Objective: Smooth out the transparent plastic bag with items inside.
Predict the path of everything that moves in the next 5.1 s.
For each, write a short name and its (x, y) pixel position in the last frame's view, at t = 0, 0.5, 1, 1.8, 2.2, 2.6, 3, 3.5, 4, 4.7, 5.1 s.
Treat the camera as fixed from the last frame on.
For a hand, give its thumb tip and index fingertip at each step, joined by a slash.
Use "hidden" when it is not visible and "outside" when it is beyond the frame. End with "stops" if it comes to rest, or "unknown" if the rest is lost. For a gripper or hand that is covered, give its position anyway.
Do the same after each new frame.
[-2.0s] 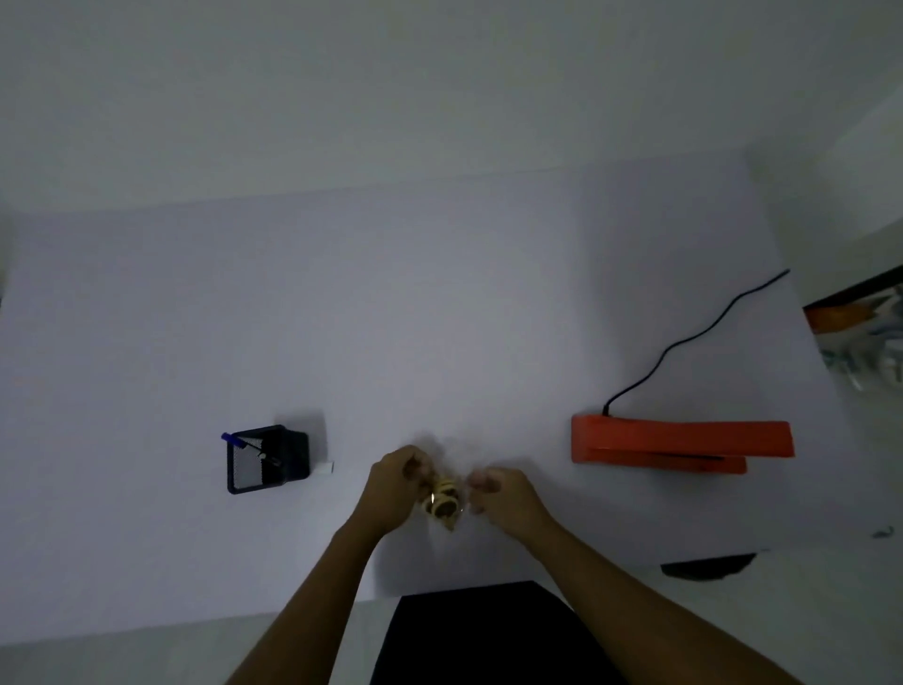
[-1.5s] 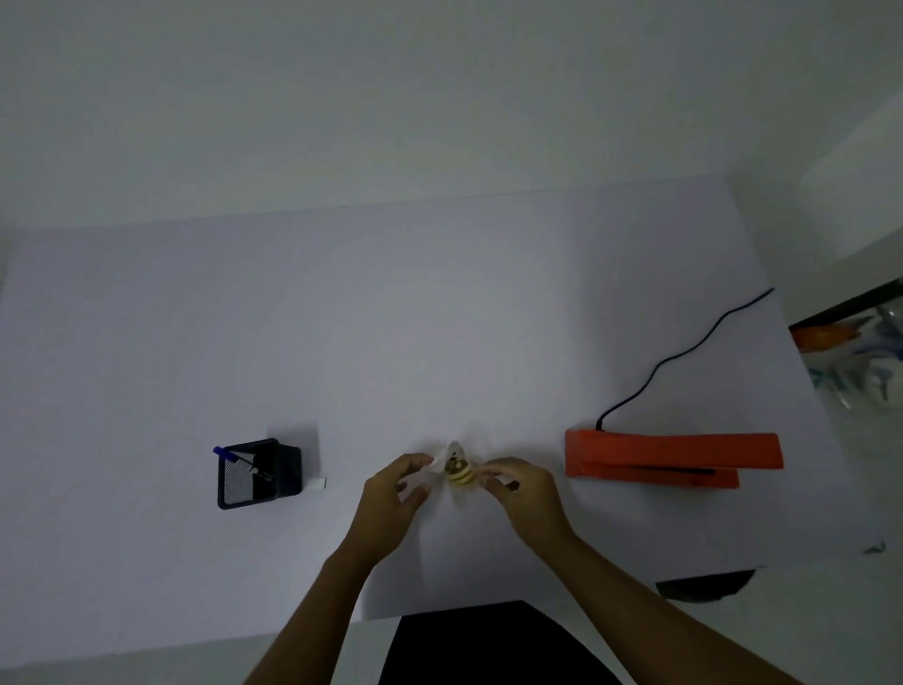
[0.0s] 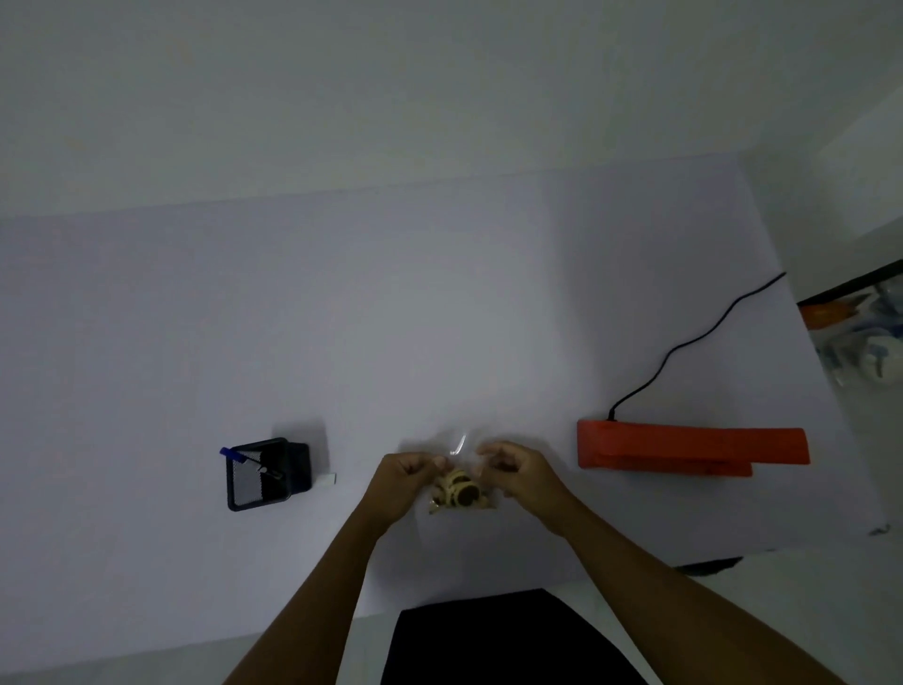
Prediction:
clear plastic bag of tan ring pieces: (461, 480) (463, 484) (463, 482) (460, 502) (458, 500) (476, 510) (461, 483) (458, 488) (458, 488) (461, 489) (471, 510)
left hand: (442, 461)/(451, 466) (438, 458)/(450, 464) (439, 460)/(448, 468) (448, 470)/(432, 493) (445, 478)/(417, 483) (449, 490)/(452, 503) (514, 529)/(484, 497) (527, 566)/(494, 497) (529, 575)/(492, 499) (525, 579)/(493, 497) (489, 523)/(466, 504)
right hand: (481, 472)/(476, 457) (486, 467)/(478, 464) (484, 467)/(478, 473) (479, 487)/(482, 497) (479, 486)/(489, 505) (481, 495)/(489, 512) (508, 440)/(490, 466) (510, 422)/(481, 441) (469, 413)/(441, 433) (497, 482)/(491, 463) (494, 496)/(501, 506)

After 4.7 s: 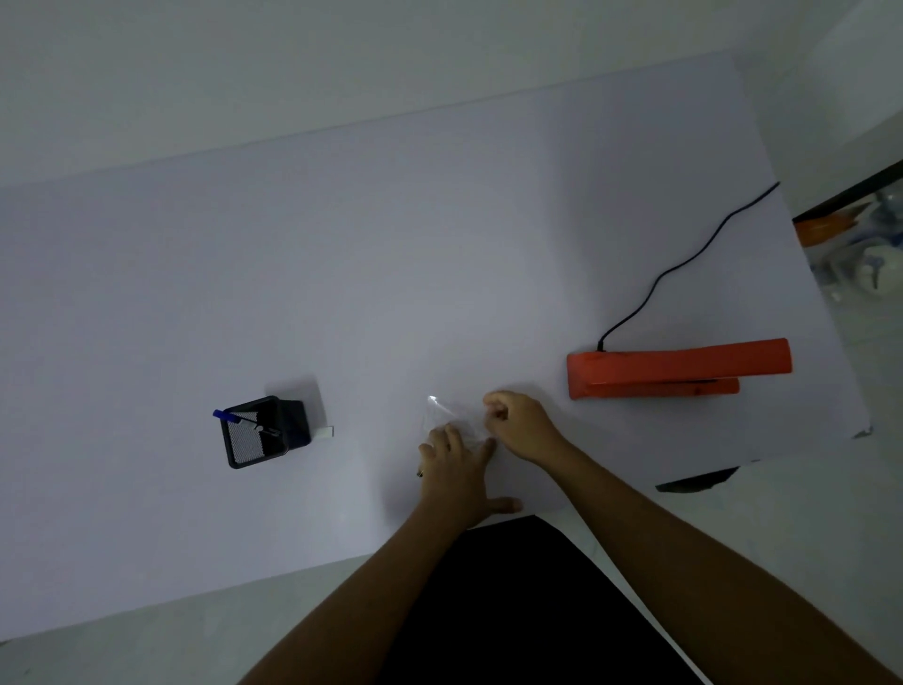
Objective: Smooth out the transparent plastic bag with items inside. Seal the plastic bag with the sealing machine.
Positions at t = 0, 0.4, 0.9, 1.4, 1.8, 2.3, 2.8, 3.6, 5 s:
clear plastic bag of tan ring pieces: (456, 429) (466, 447) (499, 444) (603, 455) (685, 436) (681, 428) (678, 426) (674, 425) (680, 430)
orange heat sealing machine: (660, 371) (660, 371) (660, 371) (660, 371) (660, 371) (660, 371) (660, 371) (723, 387) (680, 381)
left hand: (521, 505)/(487, 434) (484, 458)/(461, 442) (490, 420)/(488, 434) (589, 430)/(601, 446) (676, 410)/(680, 425) (667, 404)/(667, 414) (664, 407)/(657, 414) (655, 404)/(658, 415) (660, 402)/(666, 418)
right hand: (490, 419)/(484, 403) (489, 433)/(496, 441) (532, 434)/(528, 442) (644, 436)/(633, 443) (712, 427)/(695, 424) (705, 409)/(689, 412) (697, 406)/(684, 409) (802, 344)/(797, 343) (778, 368)/(775, 366)

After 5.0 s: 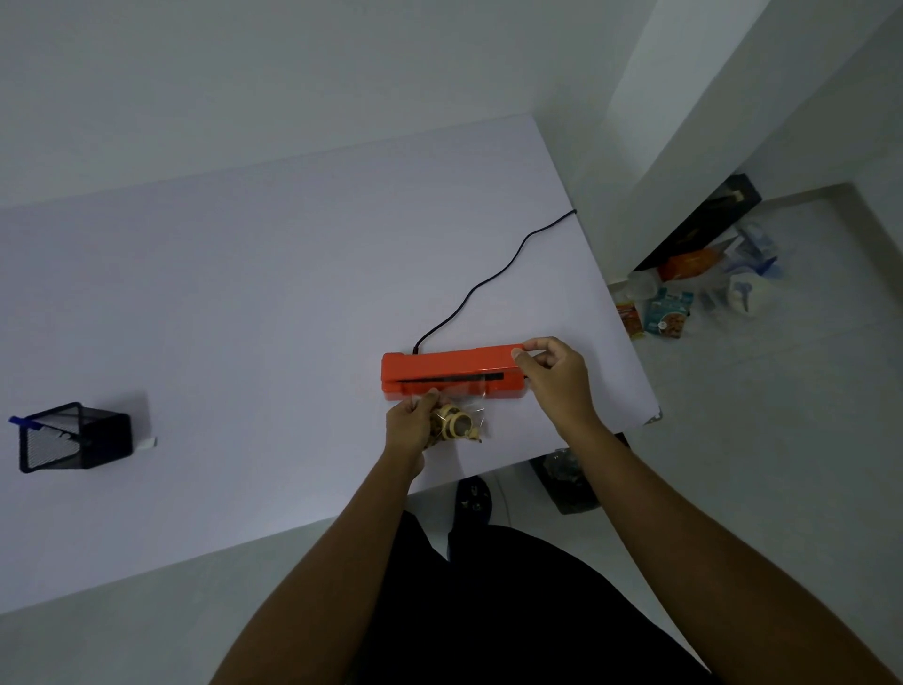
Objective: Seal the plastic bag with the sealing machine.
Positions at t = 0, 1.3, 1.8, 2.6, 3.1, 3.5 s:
right hand: (518, 351)/(522, 350) (517, 362)/(522, 364) (517, 363)/(521, 364) (517, 347)/(520, 350) (445, 338)/(417, 313) (522, 366)/(517, 367)

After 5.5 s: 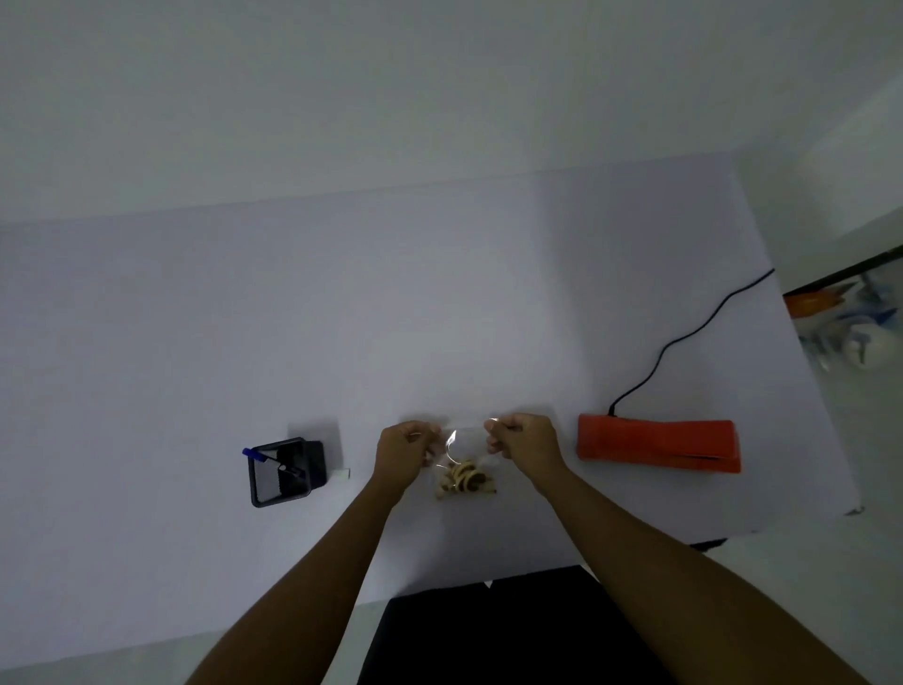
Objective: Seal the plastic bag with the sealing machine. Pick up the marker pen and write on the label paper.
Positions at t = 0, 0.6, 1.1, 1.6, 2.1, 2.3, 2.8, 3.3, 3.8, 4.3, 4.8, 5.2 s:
blue marker pen: (267, 459) (267, 459) (267, 459) (271, 449) (305, 428) (340, 449) (336, 501) (366, 488) (496, 466) (379, 482) (403, 477) (410, 488)
small blue pen cap: hidden hidden hidden hidden hidden hidden (271, 515) (269, 504) (268, 495) stops
left hand: (434, 431)/(439, 437) (443, 471)/(440, 456) (305, 431)/(303, 427) (245, 475)/(258, 475) (201, 451)/(199, 479) (183, 445)/(183, 470) (269, 530)/(279, 524) (297, 520)/(278, 562) (257, 529)/(255, 559) (257, 495)/(259, 505) (315, 490)/(311, 471) (347, 475)/(330, 454)
right hand: (488, 424)/(490, 434) (505, 452)/(506, 446) (392, 429)/(391, 433) (268, 463)/(273, 472) (286, 421)/(284, 420) (327, 434)/(325, 407) (309, 473)/(280, 514) (333, 497)/(316, 468) (460, 461)/(449, 436) (341, 472)/(326, 487) (366, 467)/(354, 483) (375, 477)/(365, 493)

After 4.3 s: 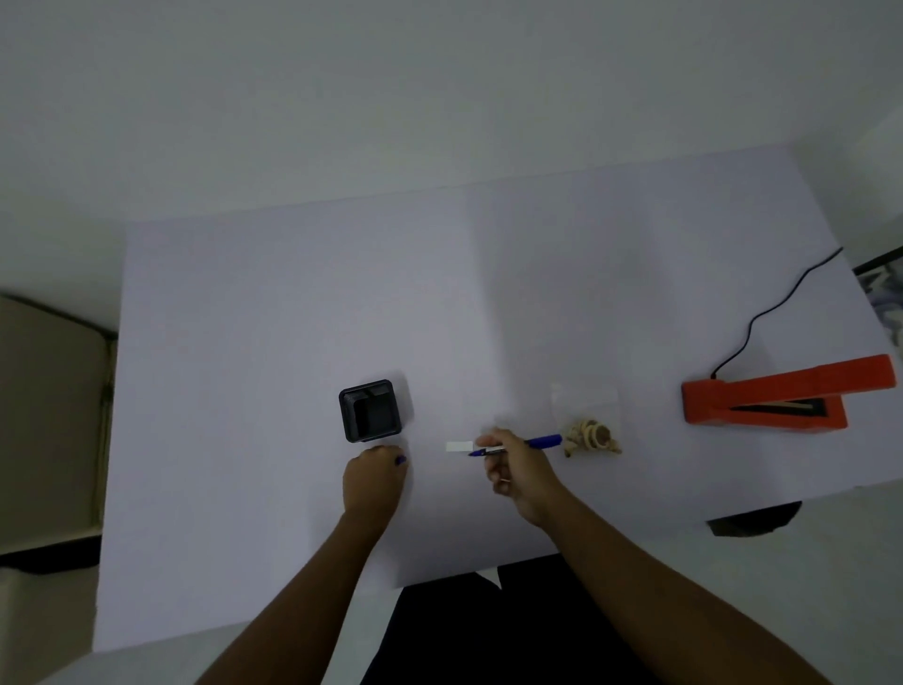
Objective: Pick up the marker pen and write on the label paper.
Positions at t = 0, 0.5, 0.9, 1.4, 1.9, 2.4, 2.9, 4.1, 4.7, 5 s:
blue marker pen: (515, 446) (533, 442) (538, 454) (549, 450) (542, 447) (520, 450) (500, 438) (498, 418) stops
small white label paper: (459, 446) (459, 446) hidden hidden hidden (500, 445) (480, 427) hidden hidden hidden
left hand: (396, 464)/(398, 474) (457, 455)/(446, 439) (478, 443)/(456, 426) (469, 448)/(467, 437) (472, 447)/(475, 452) (505, 442)/(503, 446) (472, 427)/(479, 427) (469, 407)/(464, 417) stops
right hand: (490, 433)/(477, 448) (507, 430)/(497, 445) (513, 440)/(505, 456) (524, 433)/(513, 449) (517, 433)/(509, 441) (503, 452)/(499, 440) (481, 424)/(481, 420) (471, 390)/(473, 412) (476, 384)/(476, 412) (478, 385)/(477, 414)

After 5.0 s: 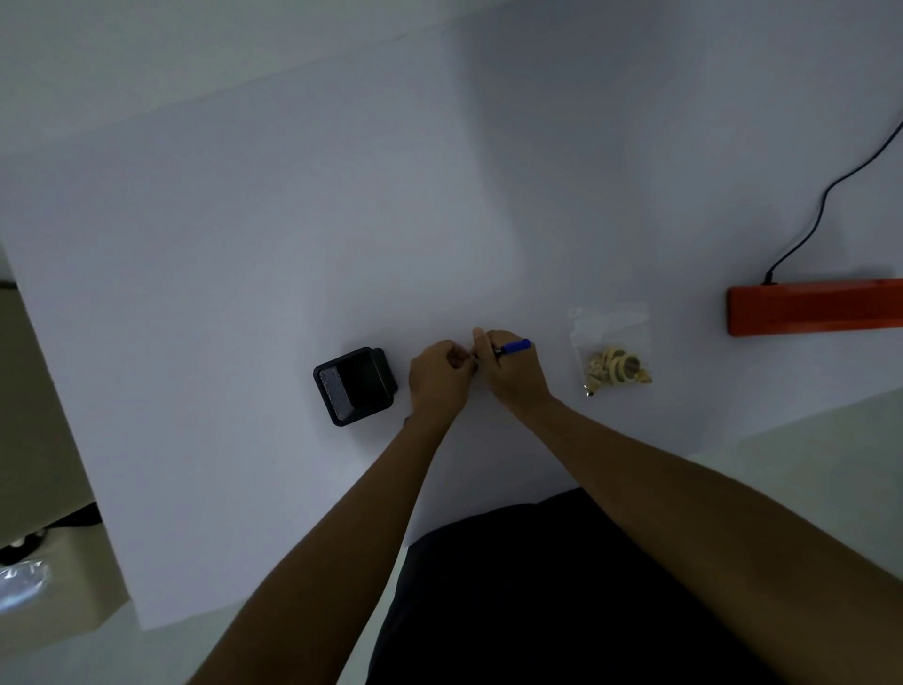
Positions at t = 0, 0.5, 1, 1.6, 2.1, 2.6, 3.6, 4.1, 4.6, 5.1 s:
blue marker pen: (504, 350) (501, 349) (503, 350) (501, 354) (503, 354) (505, 354) (508, 363) (507, 363) (516, 349) (522, 367)
left hand: (474, 357)/(470, 363) (474, 357)/(469, 362) (471, 358)/(468, 363) (472, 354)/(468, 365) (474, 353)/(469, 363) (472, 356)/(470, 363) (472, 355)/(468, 363) (474, 354)/(468, 365) (474, 363)/(472, 373) (447, 413)/(437, 399)
right hand: (480, 329)/(483, 360) (480, 332)/(484, 361) (483, 332)/(488, 363) (475, 338)/(489, 369) (476, 337)/(489, 368) (480, 335)/(492, 368) (482, 341)/(490, 375) (480, 342)/(491, 376) (490, 329)/(475, 346) (494, 348)/(487, 374)

